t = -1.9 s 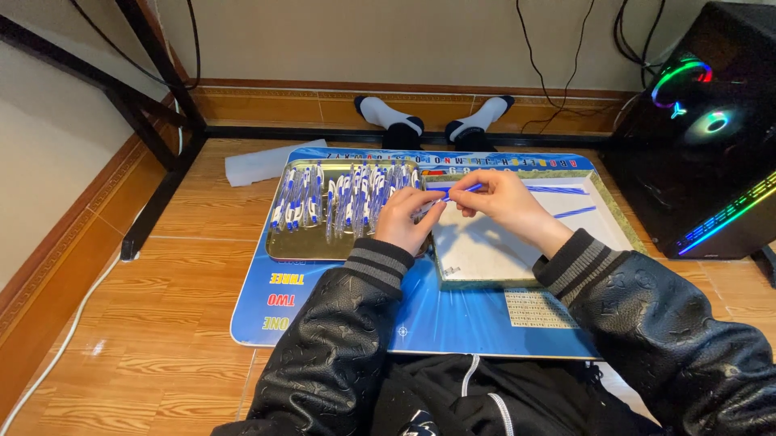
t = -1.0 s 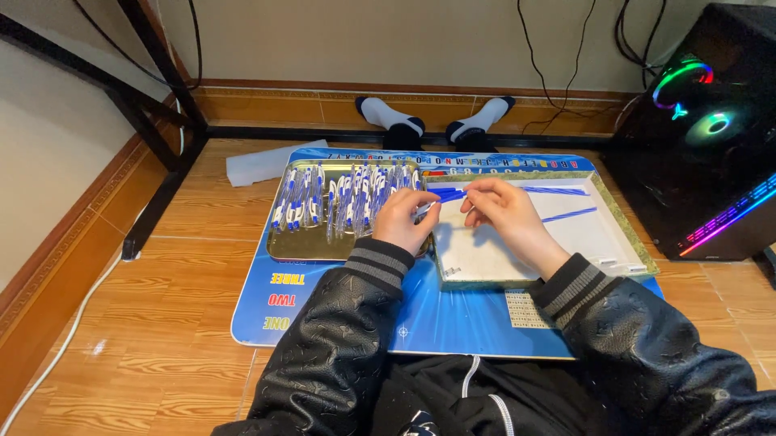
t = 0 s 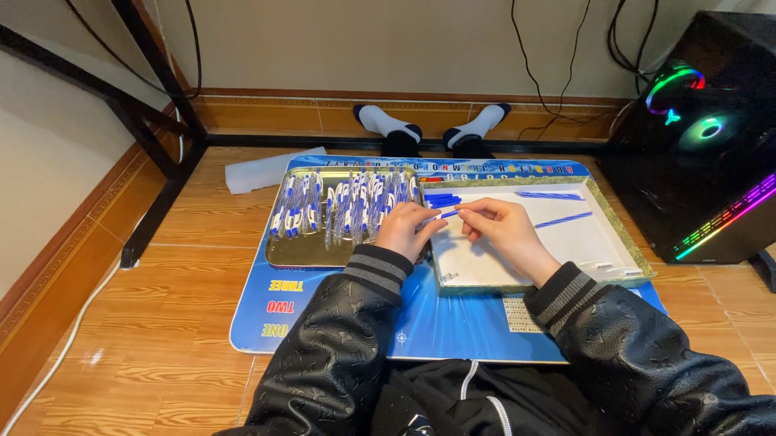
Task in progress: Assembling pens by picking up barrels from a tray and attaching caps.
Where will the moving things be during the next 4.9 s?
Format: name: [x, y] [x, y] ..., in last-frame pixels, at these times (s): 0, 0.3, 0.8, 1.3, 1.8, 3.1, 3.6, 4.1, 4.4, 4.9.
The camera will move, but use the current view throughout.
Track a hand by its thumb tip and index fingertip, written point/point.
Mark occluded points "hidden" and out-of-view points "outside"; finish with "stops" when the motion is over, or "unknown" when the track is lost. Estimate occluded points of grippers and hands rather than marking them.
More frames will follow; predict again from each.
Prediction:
clear pen barrel with white clip: [429, 220] [433, 225] [430, 222] [429, 221] [435, 208] [404, 192] [409, 213] stops
left hand: [441, 222]/[437, 214] [449, 227]/[445, 218] [448, 226]/[441, 209] [449, 224]/[444, 211] [438, 213]/[434, 204] [413, 198]/[405, 190] [374, 216]/[367, 192] [385, 210]/[383, 195] [388, 208]/[393, 198] [391, 210]/[398, 204]
right hand: [463, 216]/[457, 208] [455, 224]/[448, 219] [456, 227]/[445, 219] [457, 227]/[448, 215] [474, 203]/[466, 198] [472, 202]/[452, 211] [468, 208]/[448, 216] [470, 212]/[455, 220] [529, 241]/[527, 238] [564, 278]/[559, 270]

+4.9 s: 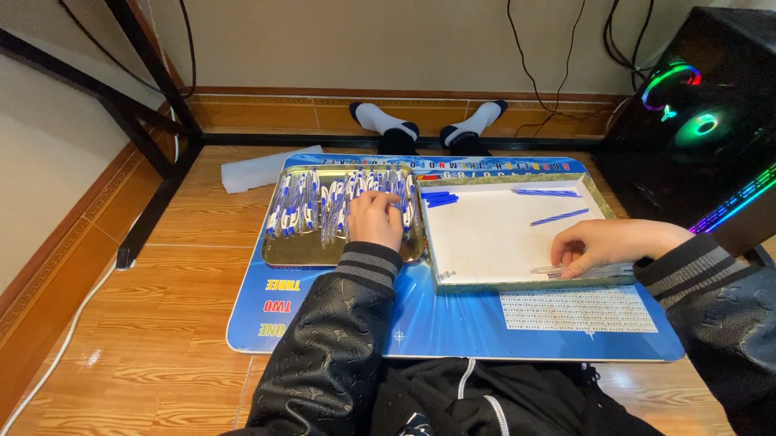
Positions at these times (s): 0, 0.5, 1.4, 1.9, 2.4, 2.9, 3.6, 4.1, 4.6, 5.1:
clear pen barrel with white clip: [574, 270] [578, 270] [583, 263] [475, 179] [401, 195] [395, 194] [423, 206] stops
left hand: [391, 209]/[397, 203] [391, 209]/[399, 205] [394, 208]/[404, 203] [434, 215]/[439, 188] [392, 179]/[398, 180] [405, 189]/[406, 184] [432, 210]/[430, 198] [431, 210]/[429, 198] [432, 210]/[430, 198] [433, 212]/[430, 205]
right hand: [564, 277]/[560, 269] [574, 277]/[574, 271] [575, 263]/[573, 263] [492, 178]/[489, 168] [453, 238]/[444, 220] [442, 274]/[437, 257] [457, 289]/[456, 281] [444, 284]/[449, 280] [449, 277]/[454, 278] [448, 266]/[455, 265]

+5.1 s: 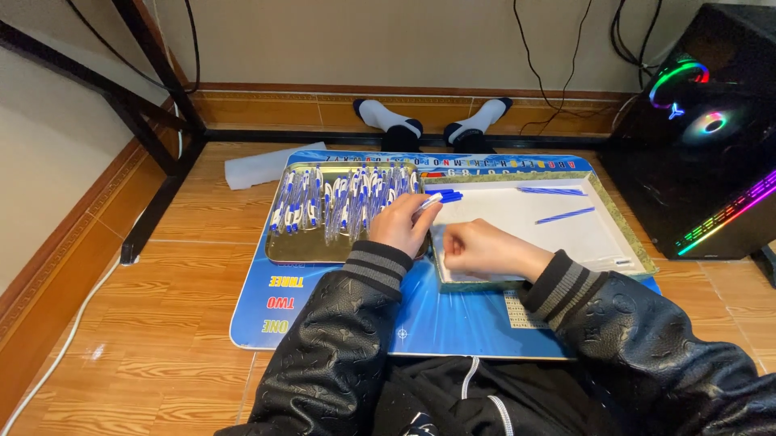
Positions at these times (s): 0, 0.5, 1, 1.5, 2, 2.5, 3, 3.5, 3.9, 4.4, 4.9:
clear pen barrel with white clip: [424, 206] [434, 218] [434, 220] [434, 220] [433, 216] [430, 213] [430, 216] [430, 215] [430, 216] [425, 212] [427, 220]
blue ink refill: hidden hidden hidden hidden hidden hidden hidden [527, 215] [511, 218] [488, 222] [464, 226]
left hand: [435, 207]/[432, 200] [445, 218]/[447, 207] [445, 220]/[450, 207] [444, 220]/[451, 209] [443, 217]/[448, 205] [441, 214]/[443, 203] [441, 215]/[442, 205] [439, 215]/[442, 205] [440, 215]/[441, 205] [433, 209]/[441, 197] [443, 217]/[443, 213]
right hand: [450, 262]/[457, 261] [458, 226]/[456, 220] [458, 224]/[459, 219] [460, 222]/[459, 217] [458, 214]/[453, 195] [531, 202]/[534, 195] [535, 204]/[539, 196] [543, 219]/[531, 217] [542, 215]/[545, 216] [506, 204]/[499, 207] [474, 224]/[464, 232]

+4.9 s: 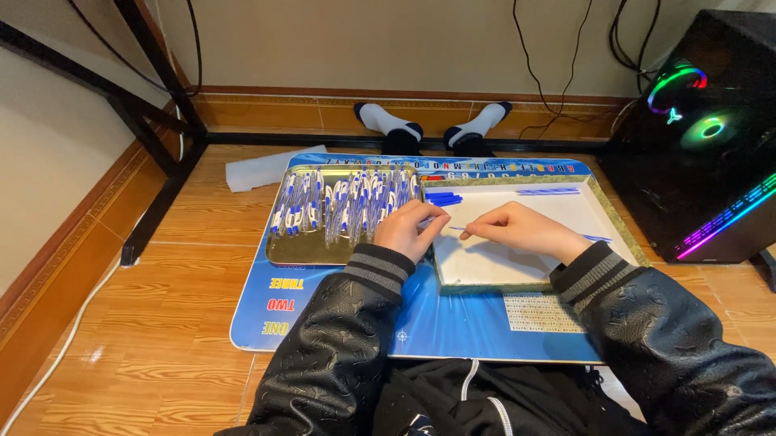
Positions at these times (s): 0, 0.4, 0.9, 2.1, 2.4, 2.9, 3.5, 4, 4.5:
right hand: [473, 226]/[463, 235] [468, 230]/[460, 235] [475, 227]/[465, 229] [447, 225]/[437, 210] [444, 221]/[443, 213] [448, 219]/[451, 221] [454, 208]/[455, 205] [456, 212]/[446, 214] [457, 219]/[447, 214]

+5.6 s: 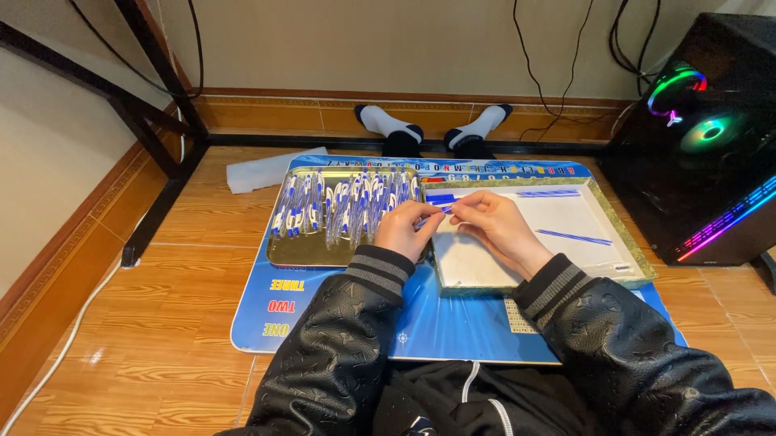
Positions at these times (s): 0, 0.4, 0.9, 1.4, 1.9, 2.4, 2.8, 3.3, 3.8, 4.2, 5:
clear pen barrel with white clip: [426, 219] [426, 220] [426, 220] [430, 215] [433, 209] [434, 212] [436, 211] [420, 201] [409, 194] [410, 214] [410, 214]
left hand: [438, 216]/[439, 211] [440, 218]/[440, 213] [441, 218]/[440, 213] [445, 220]/[441, 202] [432, 212]/[430, 205] [436, 216]/[433, 208] [439, 214]/[436, 208] [424, 205]/[417, 202] [414, 198]/[407, 193] [388, 213]/[384, 184] [396, 218]/[395, 204]
right hand: [456, 208]/[455, 204] [450, 211]/[445, 212] [452, 213]/[445, 217] [453, 214]/[446, 213] [461, 205]/[448, 206] [462, 206]/[446, 206] [461, 201]/[447, 203] [467, 200]/[450, 201] [464, 201]/[447, 204] stops

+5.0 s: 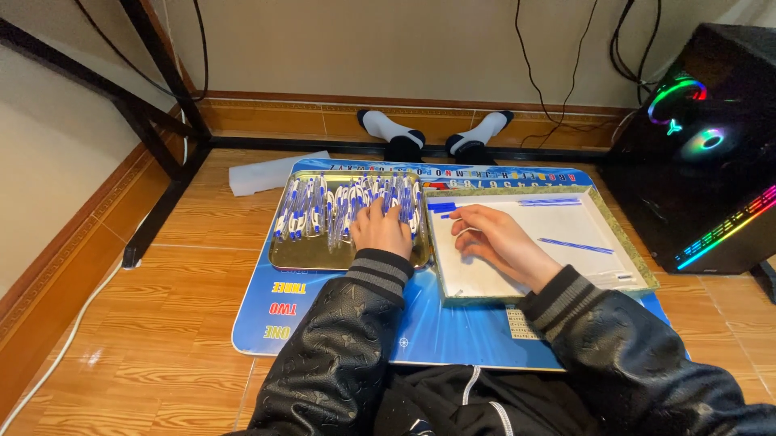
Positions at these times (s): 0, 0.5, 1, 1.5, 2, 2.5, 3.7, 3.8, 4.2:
clear pen barrel with white clip: hidden [587, 279] [587, 285] [577, 267] [462, 195] [437, 177] [438, 185] [438, 185] [423, 183]
left hand: [399, 222]/[399, 209] [401, 223]/[400, 214] [401, 222]/[401, 216] [402, 220]/[403, 214] [431, 200]/[435, 193] [402, 186]/[408, 184] [405, 189]/[409, 187] [407, 189]/[409, 186] [415, 192]/[407, 183]
right hand: [466, 212]/[451, 215] [546, 270]/[546, 256] [566, 289]/[565, 283] [549, 255]/[547, 256] [493, 189]/[490, 185] [452, 279]/[444, 258] [472, 301]/[460, 295] [472, 301]/[464, 295] [468, 297]/[471, 294]

